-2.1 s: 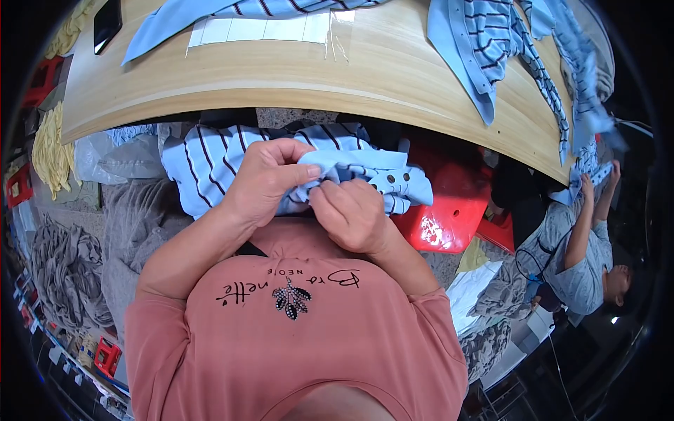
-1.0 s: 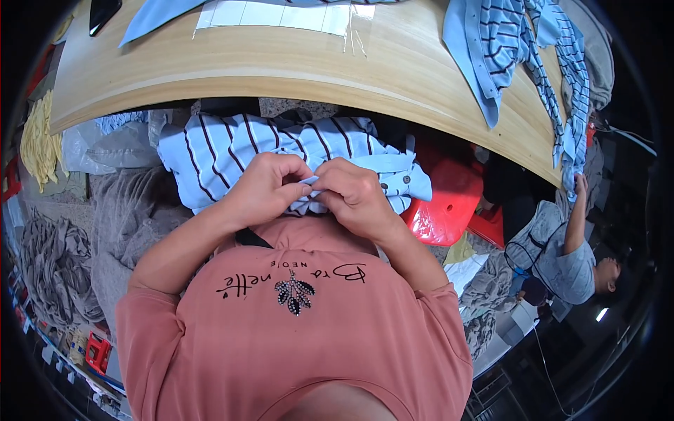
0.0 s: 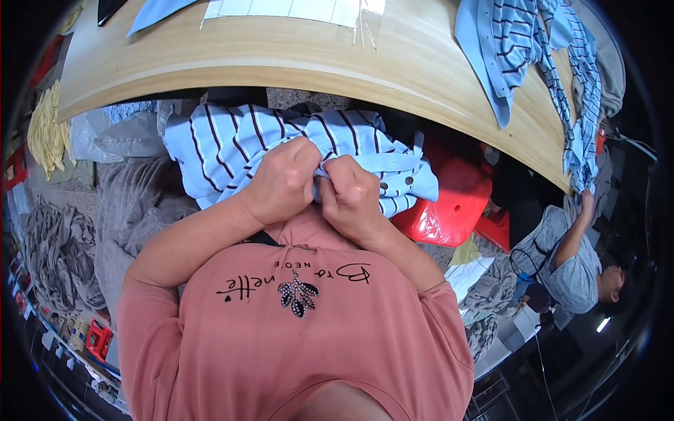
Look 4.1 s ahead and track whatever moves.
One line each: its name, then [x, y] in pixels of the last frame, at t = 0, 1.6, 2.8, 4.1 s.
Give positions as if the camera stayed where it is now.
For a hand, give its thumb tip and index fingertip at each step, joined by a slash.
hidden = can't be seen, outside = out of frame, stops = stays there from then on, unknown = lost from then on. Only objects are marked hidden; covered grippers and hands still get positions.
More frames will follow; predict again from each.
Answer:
light blue striped cardigan: [295, 147] [330, 153] [326, 149] [315, 148]
left hand: [307, 162]/[312, 159] [335, 156]/[334, 158] [329, 180]/[331, 180] [309, 170]/[310, 167]
right hand: [326, 178]/[326, 171] [359, 190]/[359, 179] [348, 198]/[345, 188] [326, 178]/[331, 173]

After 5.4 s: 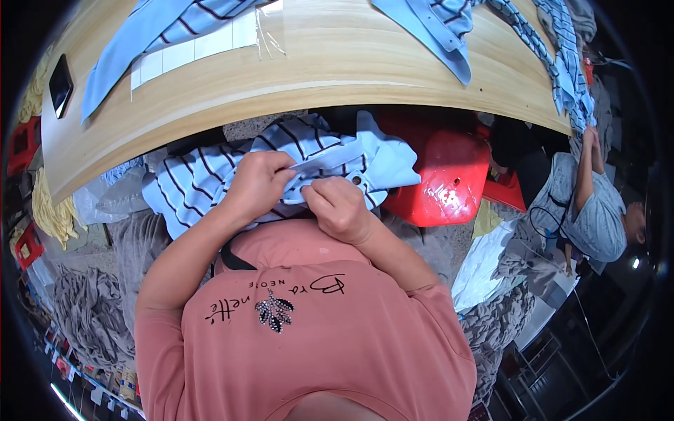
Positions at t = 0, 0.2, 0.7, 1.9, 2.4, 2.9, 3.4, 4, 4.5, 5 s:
light blue striped cardigan: [290, 160] [283, 159] [279, 160] [275, 167] [290, 164] [295, 162] [289, 167] [291, 166] [288, 165] [286, 165]
left hand: [297, 177]/[291, 173] [302, 167]/[303, 170] [302, 185]/[305, 183] [270, 168]/[274, 165] [302, 168]/[297, 160] [326, 166]/[325, 171] [317, 175]/[315, 178] [317, 188]/[316, 189] [306, 180]/[303, 178] [302, 179]/[306, 176]
right hand: [318, 200]/[312, 190] [310, 205]/[306, 194] [314, 203]/[309, 193] [298, 152]/[298, 136] [332, 184]/[323, 172] [336, 198]/[334, 187] [329, 201]/[328, 192] [334, 202]/[329, 191] [323, 189]/[318, 182] [314, 187]/[317, 178]

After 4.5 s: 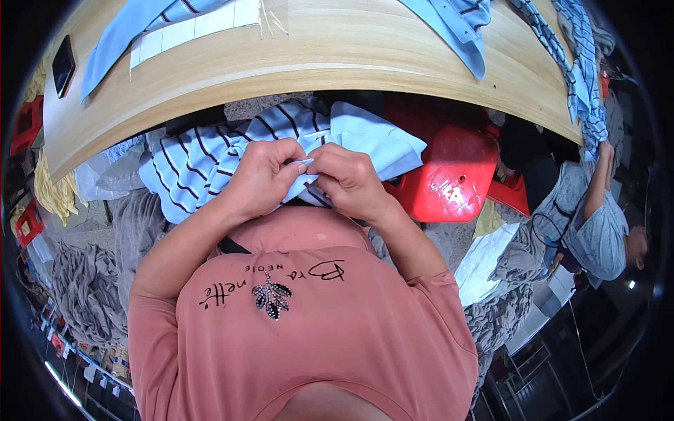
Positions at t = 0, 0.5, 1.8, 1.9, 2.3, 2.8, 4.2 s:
left hand: [301, 166]/[298, 164] [297, 165]/[301, 162] [319, 145]/[313, 143] [323, 146]/[320, 143] [335, 157]/[332, 157] [329, 164]/[327, 166] [311, 157]/[307, 155]
right hand: [318, 176]/[313, 169] [309, 173]/[312, 165] [344, 170]/[340, 161] [348, 171]/[343, 159] [348, 179]/[344, 167] [345, 182]/[340, 169] [328, 159]/[324, 152]

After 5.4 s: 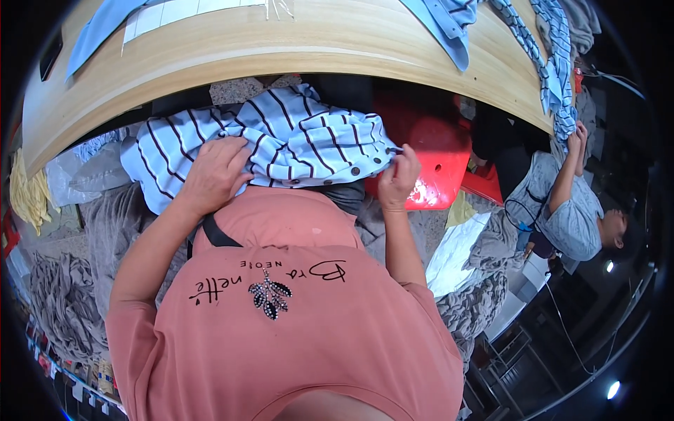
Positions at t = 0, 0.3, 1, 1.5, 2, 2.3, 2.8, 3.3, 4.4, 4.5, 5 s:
light blue striped cardigan: [269, 142] [266, 141] [251, 145] [232, 145] hidden [76, 175] stops
light blue striped cardigan: [116, 16] [116, 16] [116, 16] [116, 16] [116, 16] hidden hidden [370, 22] [370, 26] [364, 22] [223, 21]
left hand: [245, 177]/[248, 151] [245, 174]/[249, 148] [230, 142]/[227, 142] [239, 171]/[241, 151] unknown
right hand: [392, 163]/[396, 153] [380, 155]/[391, 143] [373, 148]/[379, 136] [347, 147]/[344, 140] [302, 147]/[301, 138] [309, 149]/[313, 142] [306, 147]/[300, 125] [407, 72]/[407, 58] [298, 289]/[297, 259] [302, 276]/[298, 253] [300, 249]/[276, 239]

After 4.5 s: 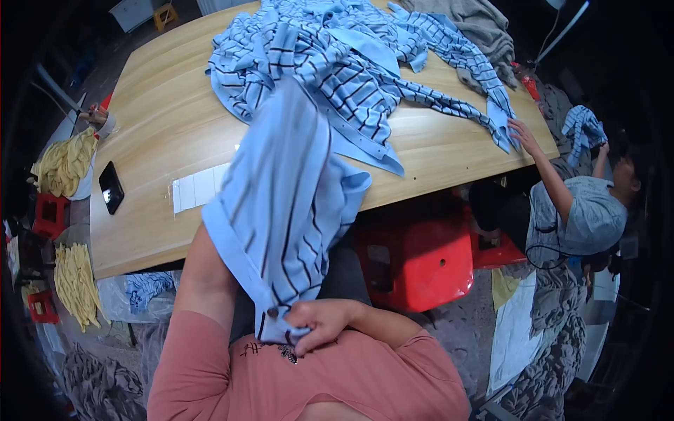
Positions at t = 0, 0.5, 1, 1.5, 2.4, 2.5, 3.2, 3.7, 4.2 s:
light blue striped cardigan: [286, 200] [226, 215] [236, 251] [244, 224] [315, 280] [311, 283] [271, 278] [300, 299] [267, 305]
left hand: [279, 167]/[278, 141] [214, 194]/[211, 172] [240, 247]/[224, 220] [237, 217]/[224, 187] [307, 334]/[297, 324] [306, 339]/[298, 330] [137, 344]/[121, 347] [151, 310]/[145, 306] [288, 385]/[293, 379]
right hand: [299, 355]/[300, 343] [295, 336]/[279, 331] [303, 375]/[297, 373] [312, 253]/[306, 234] [397, 225]/[393, 219] [389, 238]/[385, 229] [469, 219]/[456, 204] [502, 208]/[495, 189] [258, 382]/[242, 385]

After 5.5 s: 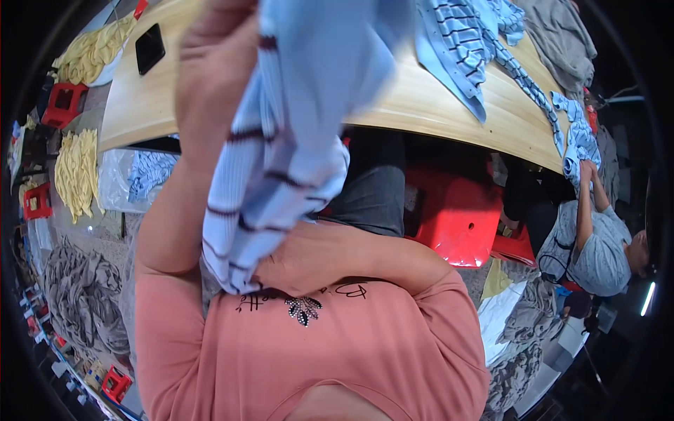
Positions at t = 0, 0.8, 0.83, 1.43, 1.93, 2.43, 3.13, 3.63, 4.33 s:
light blue striped cardigan: [290, 147] [309, 183] [313, 180] [319, 196] [316, 190] [315, 188] [315, 181] [312, 180] [310, 179]
left hand: [273, 25]/outside [237, 219]/[223, 193] [251, 222]/[241, 197] [222, 166]/[225, 150] [329, 167]/[327, 156] [320, 182]/[322, 179] [340, 183]/[340, 183] [334, 177]/[330, 183] [321, 182]/[324, 177]
right hand: [266, 271]/[262, 264] [368, 170]/[362, 153] [376, 171]/[374, 152] [397, 207]/[405, 197] [349, 189]/[345, 182] [345, 195]/[339, 186] [350, 199]/[346, 189] [347, 192]/[339, 182] [331, 188]/[334, 179]

